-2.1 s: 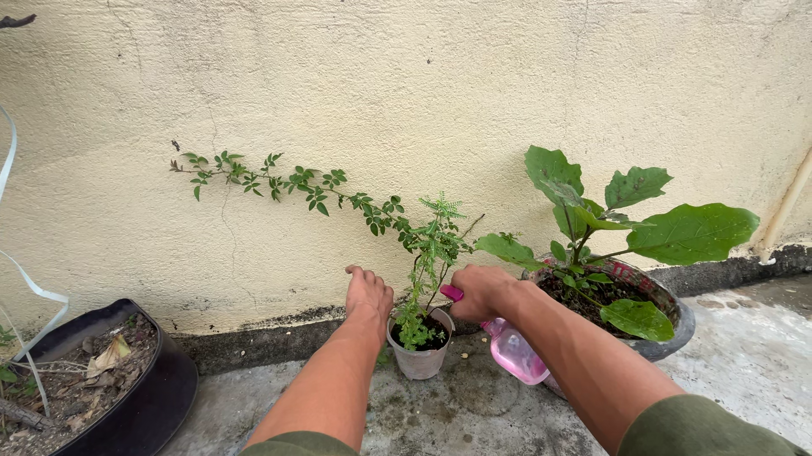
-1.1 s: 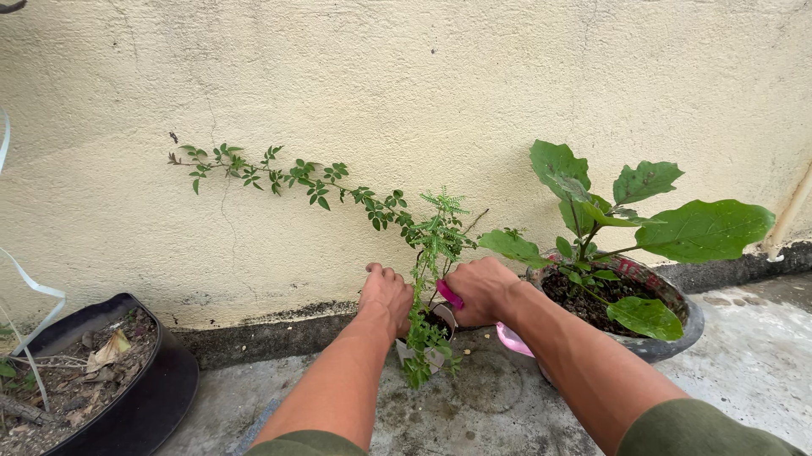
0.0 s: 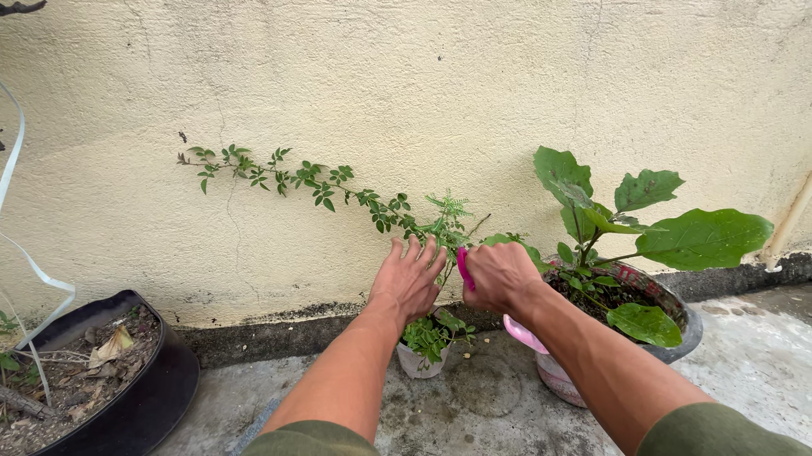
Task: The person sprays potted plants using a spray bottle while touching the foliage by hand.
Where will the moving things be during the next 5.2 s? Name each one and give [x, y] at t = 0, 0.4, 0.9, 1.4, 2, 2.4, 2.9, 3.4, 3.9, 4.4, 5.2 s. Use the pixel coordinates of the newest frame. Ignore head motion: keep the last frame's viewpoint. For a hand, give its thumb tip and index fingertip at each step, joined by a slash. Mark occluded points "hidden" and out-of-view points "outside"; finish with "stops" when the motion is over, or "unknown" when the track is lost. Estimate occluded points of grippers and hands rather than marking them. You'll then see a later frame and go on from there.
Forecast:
pink spray bottle: [515, 327] [513, 328] [516, 334] [516, 334] [515, 334] [520, 336] [524, 338] [522, 347] [526, 345] [521, 349] [530, 345]
left hand: [437, 286]/[442, 245] [438, 291]/[445, 247] [440, 299]/[442, 255] [437, 301]/[439, 259] [425, 301]/[420, 256] [418, 299]/[411, 257] [419, 301]/[413, 259] [416, 302]/[409, 261] [417, 307]/[413, 264] [404, 302]/[385, 307] [422, 272]/[406, 287]
right hand: [483, 276]/[492, 283] [477, 277]/[488, 281] [484, 288]/[491, 290] [483, 294]/[494, 295] [482, 295]/[487, 294] [486, 298]/[494, 298] [485, 296]/[494, 298] [477, 325]/[479, 317] [479, 311]/[489, 312] [473, 323]/[482, 320] [485, 324]/[492, 316]

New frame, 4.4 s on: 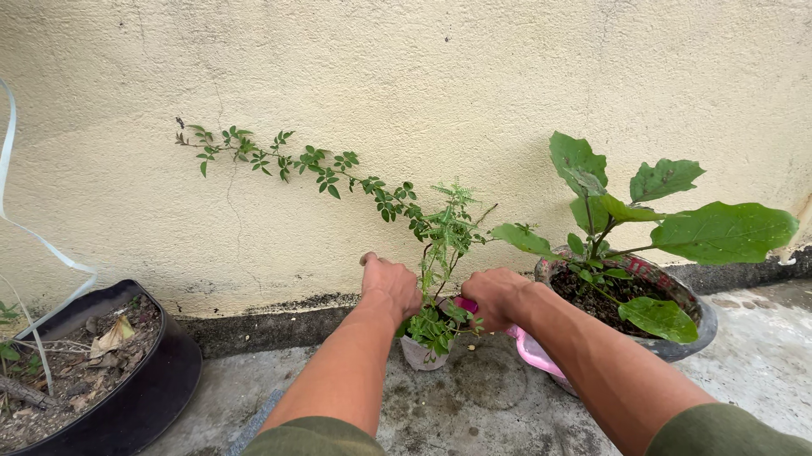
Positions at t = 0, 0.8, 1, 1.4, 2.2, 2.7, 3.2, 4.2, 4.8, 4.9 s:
pink spray bottle: [528, 343] [537, 339] [545, 339] [560, 342] [559, 322] [543, 337] [524, 338] [514, 345] stops
left hand: [409, 294]/[389, 298] [427, 263]/[410, 278] [419, 254]/[395, 262] [420, 242]/[402, 252] [421, 236]/[412, 251] [423, 236]/[417, 253] [423, 237]/[431, 260] [411, 232]/[428, 262] stops
right hand: [479, 316]/[488, 312] [491, 317]/[498, 308] [500, 313]/[509, 302] [519, 318]/[531, 310] [514, 286]/[521, 278] [506, 309]/[504, 304] [490, 310]/[497, 307] [477, 318]/[484, 317] [482, 323]/[490, 320] [481, 325]/[489, 321]

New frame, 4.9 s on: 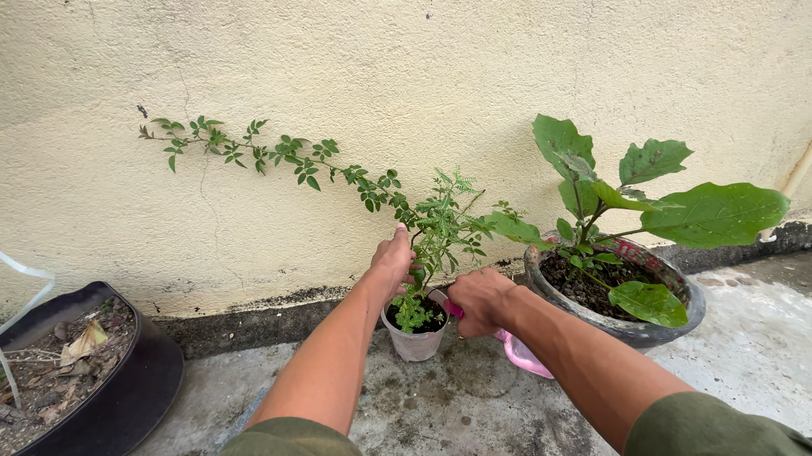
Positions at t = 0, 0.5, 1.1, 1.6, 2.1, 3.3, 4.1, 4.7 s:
pink spray bottle: [513, 345] [505, 349] [484, 344] [487, 335] [518, 318] [494, 290] [511, 323] [507, 318]
left hand: [400, 224]/[412, 255] [390, 217]/[402, 245] [377, 219]/[393, 247] [380, 218]/[389, 244] [386, 212]/[387, 237] [391, 214]/[382, 235] [370, 208]/[376, 224] [359, 209]/[382, 238]
right hand: [473, 320]/[481, 315] [464, 330]/[470, 323] [451, 327]/[457, 321] [449, 310]/[458, 304] [479, 286]/[485, 278] [442, 240]/[454, 232] [466, 293]/[479, 290] [464, 282]/[471, 281]

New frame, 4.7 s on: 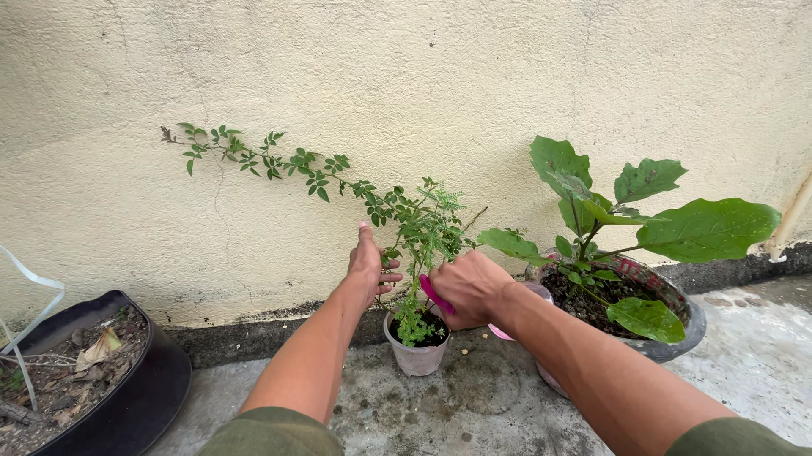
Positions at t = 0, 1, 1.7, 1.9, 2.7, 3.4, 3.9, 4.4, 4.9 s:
pink spray bottle: [500, 329] [497, 338] [491, 342] [497, 344] [512, 343] [540, 367] [512, 383] [506, 382] [479, 387]
left hand: [362, 225]/[384, 252] [349, 225]/[373, 252] [354, 238]/[375, 268] [357, 236]/[376, 266] [353, 228]/[377, 255] [380, 237]/[392, 265] [409, 317]/[409, 283] [358, 380]/[345, 351] [429, 406]/[412, 344]
right hand: [459, 294]/[465, 294] [461, 303]/[463, 305] [456, 311]/[459, 316] [464, 314]/[468, 316] [466, 310]/[477, 313] [489, 343]/[514, 333] [474, 340]/[515, 340] [469, 341]/[510, 339] [449, 339]/[491, 346]

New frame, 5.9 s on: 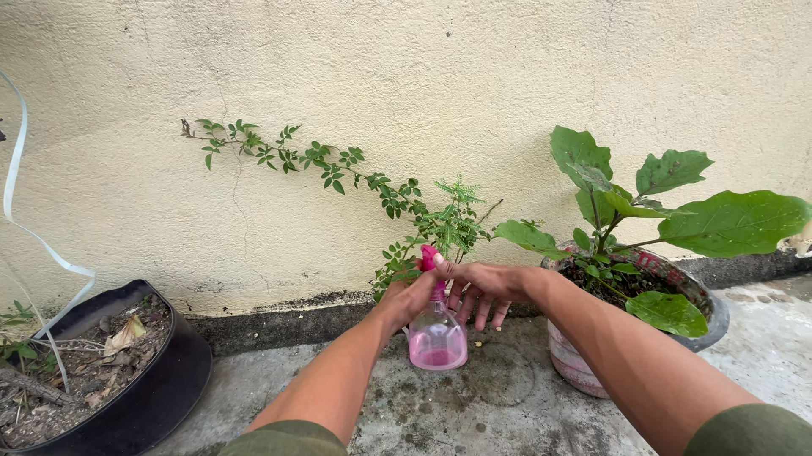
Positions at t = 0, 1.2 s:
pink spray bottle: [436, 323] [417, 348]
left hand: [444, 266]/[442, 279] [471, 298]/[462, 316]
right hand: [442, 265]/[455, 309] [491, 334]/[534, 329]

